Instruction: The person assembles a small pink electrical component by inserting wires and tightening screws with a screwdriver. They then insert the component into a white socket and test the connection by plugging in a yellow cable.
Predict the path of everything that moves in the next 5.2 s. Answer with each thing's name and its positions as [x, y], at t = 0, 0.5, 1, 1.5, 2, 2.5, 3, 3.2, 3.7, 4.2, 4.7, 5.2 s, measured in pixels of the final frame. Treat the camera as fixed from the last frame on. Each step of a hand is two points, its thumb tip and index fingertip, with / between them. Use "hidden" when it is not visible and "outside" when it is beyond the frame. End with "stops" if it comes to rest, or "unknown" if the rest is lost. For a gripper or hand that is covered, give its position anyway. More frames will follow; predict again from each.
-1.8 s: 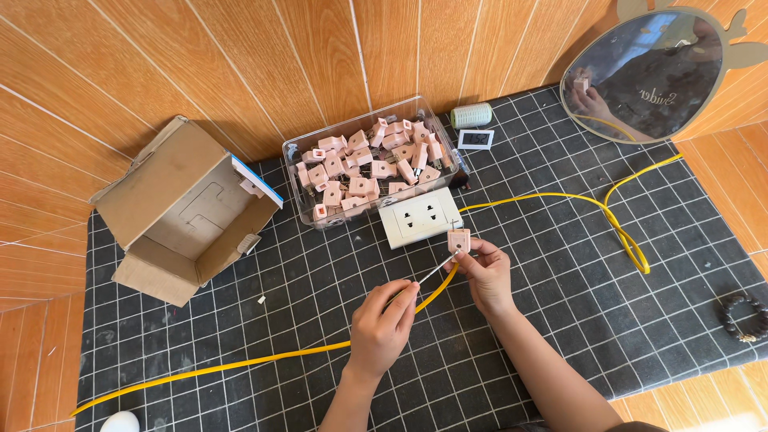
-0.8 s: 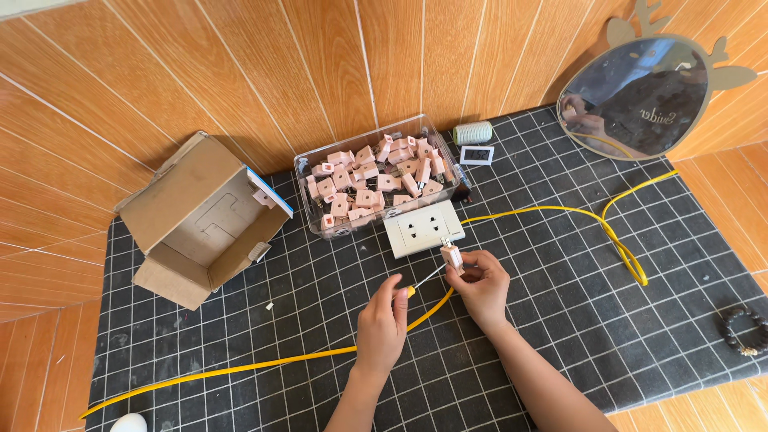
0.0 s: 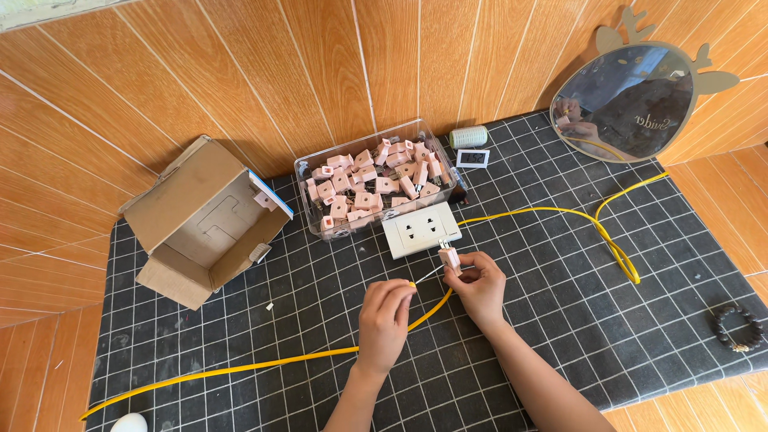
yellow-handled screwdriver: [415, 284] [411, 287] [409, 289] [413, 288] [414, 288] [413, 291] [411, 306] [414, 301] [410, 304] [411, 316] [425, 300] [415, 303]
pink plug with yellow cable: [450, 258] [450, 258] [450, 258] [451, 258] [451, 257] [453, 256] [449, 258] [444, 261] [446, 262] [455, 266] [452, 264] [466, 266]
left hand: [409, 295]/[415, 289] [408, 295]/[408, 281] [402, 292]/[395, 272] [408, 295]/[412, 287] [407, 293]/[415, 283] [403, 291]/[418, 294] [408, 294]/[431, 295] [419, 307]/[423, 294] [421, 307]/[415, 302] [417, 312]/[426, 298] [423, 309]/[428, 295] [424, 310]/[429, 297]
right hand: [448, 269]/[453, 262] [448, 268]/[452, 261] [447, 268]/[452, 261] [448, 268]/[454, 261] [447, 269]/[455, 259] [450, 266]/[459, 254] [447, 267]/[454, 255] [441, 272]/[448, 258] [446, 272]/[447, 261] [448, 262]/[444, 274] [445, 264]/[447, 267] [458, 256]/[446, 255]

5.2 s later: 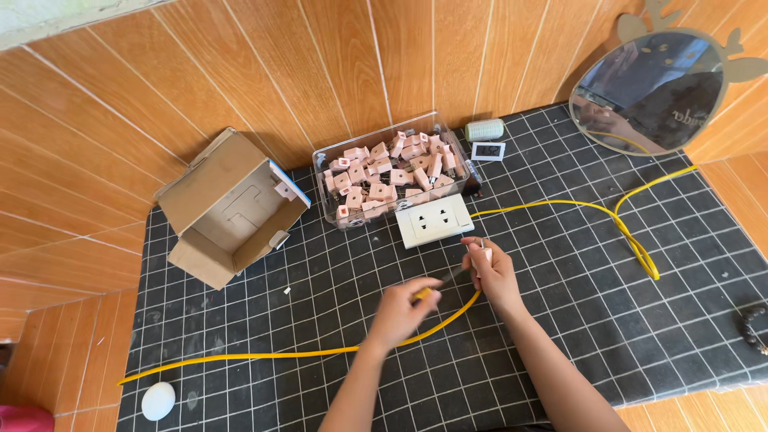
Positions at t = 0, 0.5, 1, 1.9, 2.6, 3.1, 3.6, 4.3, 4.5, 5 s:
yellow-handled screwdriver: [430, 289] [356, 264] [354, 272] stops
pink plug with yellow cable: [482, 256] [479, 252] [484, 250] [423, 261] [422, 240] [428, 242] [424, 250] stops
white double socket box: [434, 221] [434, 221] [434, 221] [434, 221] [443, 246] stops
left hand: [438, 297]/[443, 284] [357, 273]/[353, 260] [490, 334]/[490, 336] [425, 277]/[423, 264] [427, 246]/[424, 224] [432, 253]/[428, 229] [433, 272]/[409, 225] [432, 272]/[404, 226] [433, 271]/[413, 234] [433, 272]/[413, 230]
right hand: [474, 245]/[462, 245] [487, 248]/[463, 233] [496, 237]/[481, 257] [482, 239]/[450, 230] [490, 254]/[454, 259] [482, 258]/[455, 263] [442, 267]/[455, 202] [444, 271]/[453, 207] [443, 269]/[444, 219] [444, 270]/[445, 219]

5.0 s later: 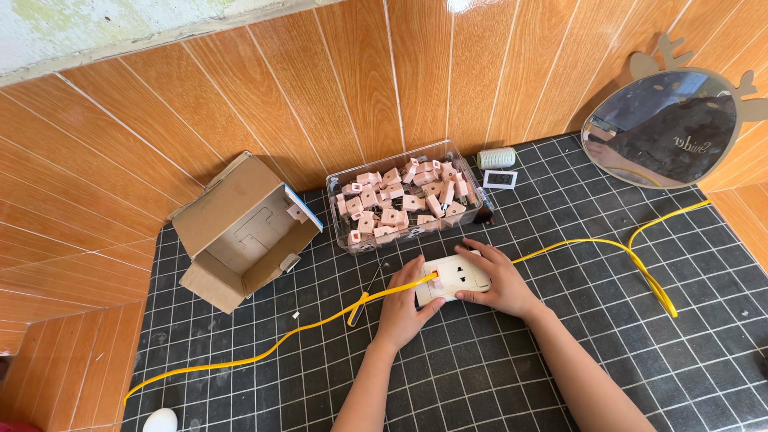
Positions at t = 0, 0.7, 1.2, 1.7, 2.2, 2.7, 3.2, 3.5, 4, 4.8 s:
right hand: [454, 298]/[455, 246] [453, 296]/[474, 226] [454, 297]/[473, 227] [455, 296]/[470, 229] [454, 297]/[457, 242] [454, 297]/[456, 248] [454, 297]/[455, 248] [455, 296]/[472, 228] [454, 296]/[470, 229] [454, 296]/[457, 246]

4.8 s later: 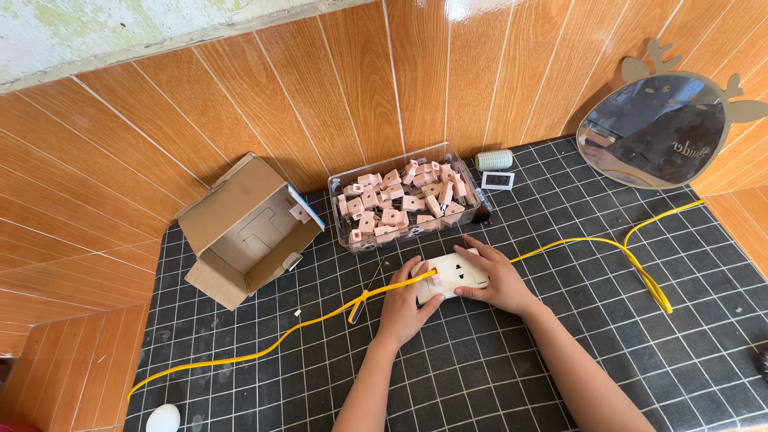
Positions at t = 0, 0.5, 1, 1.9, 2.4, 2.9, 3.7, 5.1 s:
right hand: [453, 294]/[456, 245] [453, 295]/[454, 246] [453, 293]/[465, 230] [454, 294]/[460, 237] [454, 293]/[466, 231] [453, 293]/[462, 234] stops

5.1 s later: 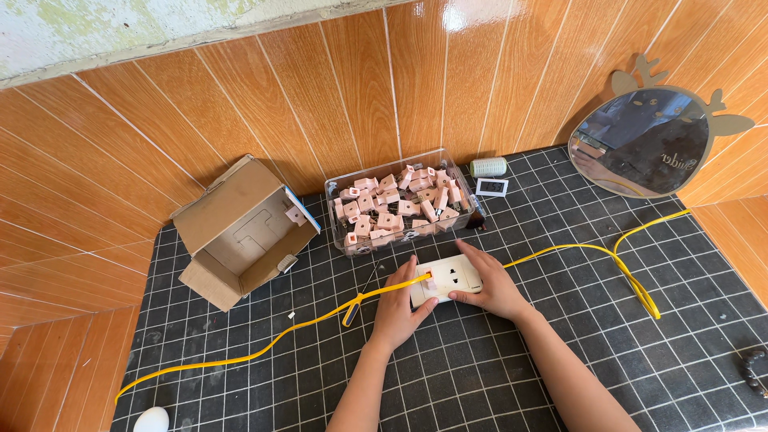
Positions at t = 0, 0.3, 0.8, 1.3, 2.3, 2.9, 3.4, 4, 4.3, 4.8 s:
right hand: [448, 297]/[456, 240] [447, 298]/[449, 250] [447, 296]/[451, 244] [447, 297]/[455, 241] [447, 297]/[456, 238] [447, 297]/[452, 248] [448, 296]/[465, 232] [447, 296]/[471, 229] [447, 296]/[472, 229] [448, 296]/[463, 233]

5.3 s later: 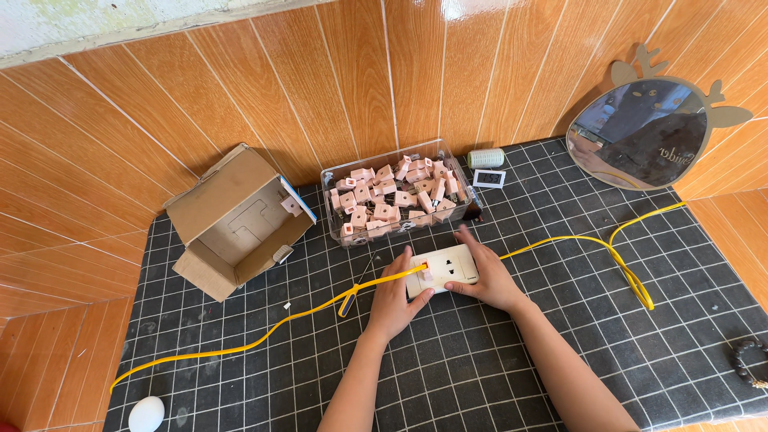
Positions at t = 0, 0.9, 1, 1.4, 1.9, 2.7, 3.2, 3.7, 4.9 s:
pink plug with yellow cable: [425, 270] [432, 263] [433, 258] [450, 257] [451, 260] stops
left hand: [430, 290]/[409, 248] [432, 290]/[423, 262] [433, 290]/[422, 261] [432, 290]/[422, 259] [431, 290]/[416, 250] [432, 288]/[417, 249] [430, 288]/[409, 246] [431, 289]/[409, 248] [433, 288]/[418, 251]
right hand: [444, 287]/[460, 224] [424, 267]/[423, 254] [427, 265]/[425, 251] [446, 263]/[442, 250] [444, 268]/[449, 235] [442, 289]/[455, 231] stops

